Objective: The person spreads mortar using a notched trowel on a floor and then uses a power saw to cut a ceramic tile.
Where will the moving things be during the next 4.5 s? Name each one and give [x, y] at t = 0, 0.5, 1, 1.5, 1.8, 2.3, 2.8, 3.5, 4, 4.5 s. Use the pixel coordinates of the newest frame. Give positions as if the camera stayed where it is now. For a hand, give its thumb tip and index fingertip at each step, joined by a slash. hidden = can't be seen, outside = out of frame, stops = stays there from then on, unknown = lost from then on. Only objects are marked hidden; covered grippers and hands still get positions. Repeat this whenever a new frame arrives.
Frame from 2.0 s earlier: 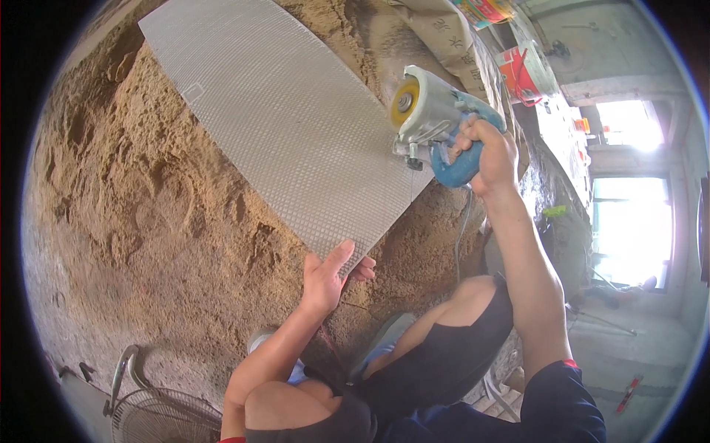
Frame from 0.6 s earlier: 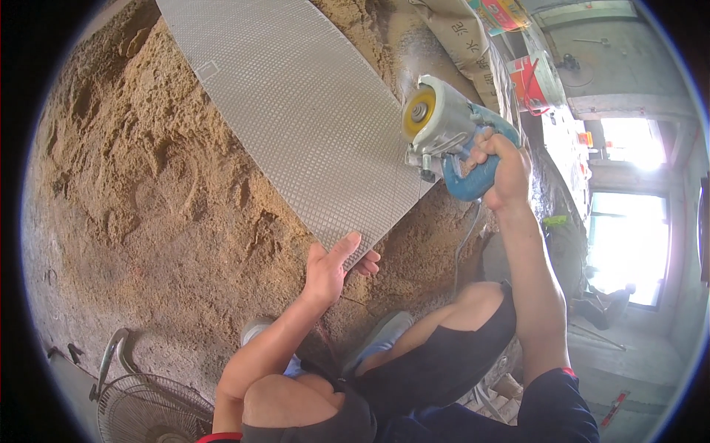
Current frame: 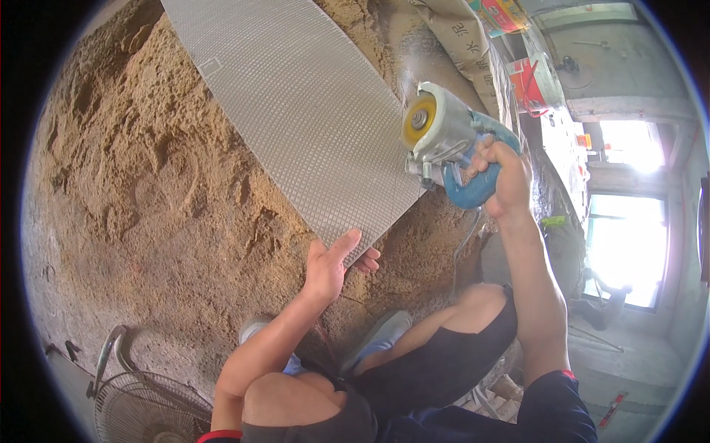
blue-handled power saw with yellow blade: [455, 142] [455, 151] [456, 160] [455, 171] [455, 176] [454, 186] [455, 194] [453, 206] [452, 215] [451, 223]
right hand: [487, 151]/[485, 141] [488, 159]/[486, 149] [490, 170]/[488, 160] [490, 182]/[489, 175] [492, 186]/[492, 179] [495, 197]/[491, 185] [495, 208]/[493, 196] [496, 218]/[493, 207] [497, 229]/[494, 216] [495, 237]/[493, 224]

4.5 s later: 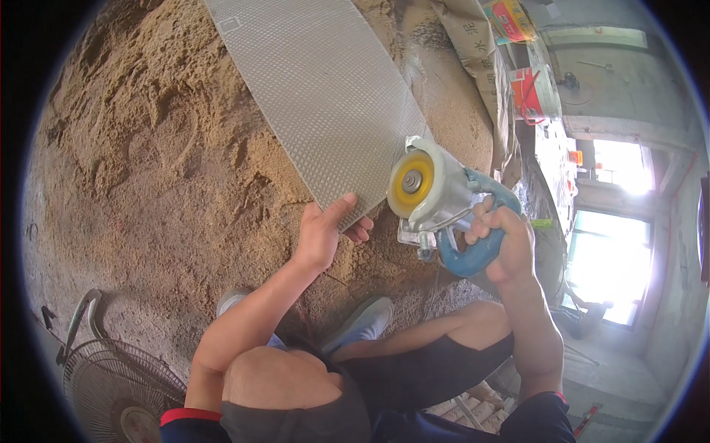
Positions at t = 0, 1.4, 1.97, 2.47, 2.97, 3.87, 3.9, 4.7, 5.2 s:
blue-handled power saw with yellow blade: [447, 202] [466, 119] [460, 113] [459, 110] [458, 111] [457, 117] [457, 117] [457, 129] [456, 135]
large grey ceramic tile: [315, 86] [313, 68] stops
left hand: [349, 196]/[362, 205] [335, 200]/[345, 209] [335, 204]/[349, 219] [338, 203]/[350, 217] stops
right hand: [490, 218]/[488, 206] [490, 132]/[486, 137] [482, 127]/[483, 121] [485, 123]/[482, 123] [484, 122]/[482, 124] [484, 128]/[481, 131] [483, 129]/[481, 129] [484, 141]/[484, 134] [484, 146]/[484, 139]

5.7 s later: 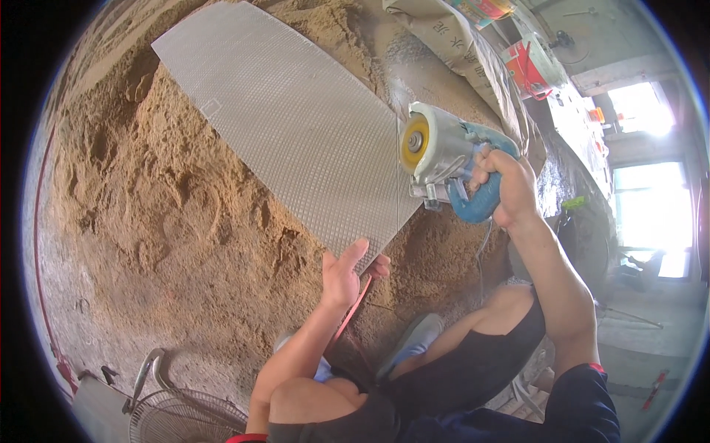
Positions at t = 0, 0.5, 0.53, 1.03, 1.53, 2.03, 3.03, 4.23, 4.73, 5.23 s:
blue-handled power saw with yellow blade: [454, 158] [454, 166] [454, 166] [455, 175] [456, 186] [458, 194] [459, 211] [463, 224] [465, 142] [455, 129]
right hand: [485, 162]/[483, 153] [488, 168]/[478, 157] [488, 168]/[479, 158] [490, 179]/[486, 172] [493, 189]/[490, 184] [495, 197]/[489, 186] [499, 217]/[496, 208] [508, 231]/[504, 222] [494, 149]/[493, 142] [481, 135]/[481, 139]

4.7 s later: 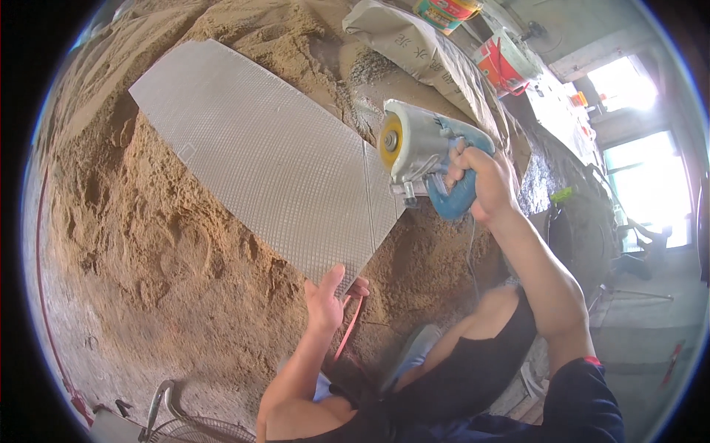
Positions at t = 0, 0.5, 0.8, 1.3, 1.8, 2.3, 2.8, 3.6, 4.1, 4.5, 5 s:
blue-handled power saw with yellow blade: [430, 155] [419, 143] [417, 143] [414, 141] [414, 145] [414, 149] [416, 156] [419, 166] [420, 174] [421, 179] [423, 186]
left hand: [337, 268]/[352, 272] [342, 269]/[351, 259] stops
right hand: [460, 159]/[459, 151] [447, 145]/[446, 149] [446, 144]/[442, 144] [444, 142]/[438, 136] [444, 143]/[439, 140] [445, 150]/[441, 141] [448, 155]/[444, 147] [451, 166]/[448, 158] [452, 170]/[441, 158] [453, 175]/[442, 162] [456, 178]/[445, 169]

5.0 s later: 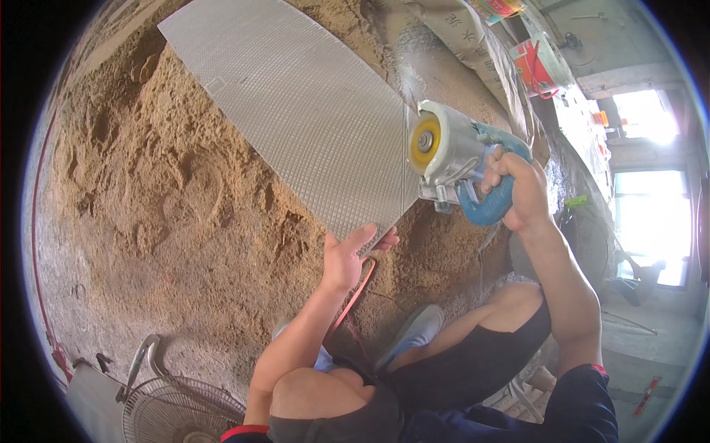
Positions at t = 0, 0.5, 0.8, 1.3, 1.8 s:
blue-handled power saw with yellow blade: [464, 159] [465, 166] [465, 170] [465, 178] [465, 185]
right hand: [497, 158]/[487, 147] [500, 166]/[490, 156] [502, 175]/[498, 165] [504, 186]/[501, 176] [505, 193]/[502, 183]

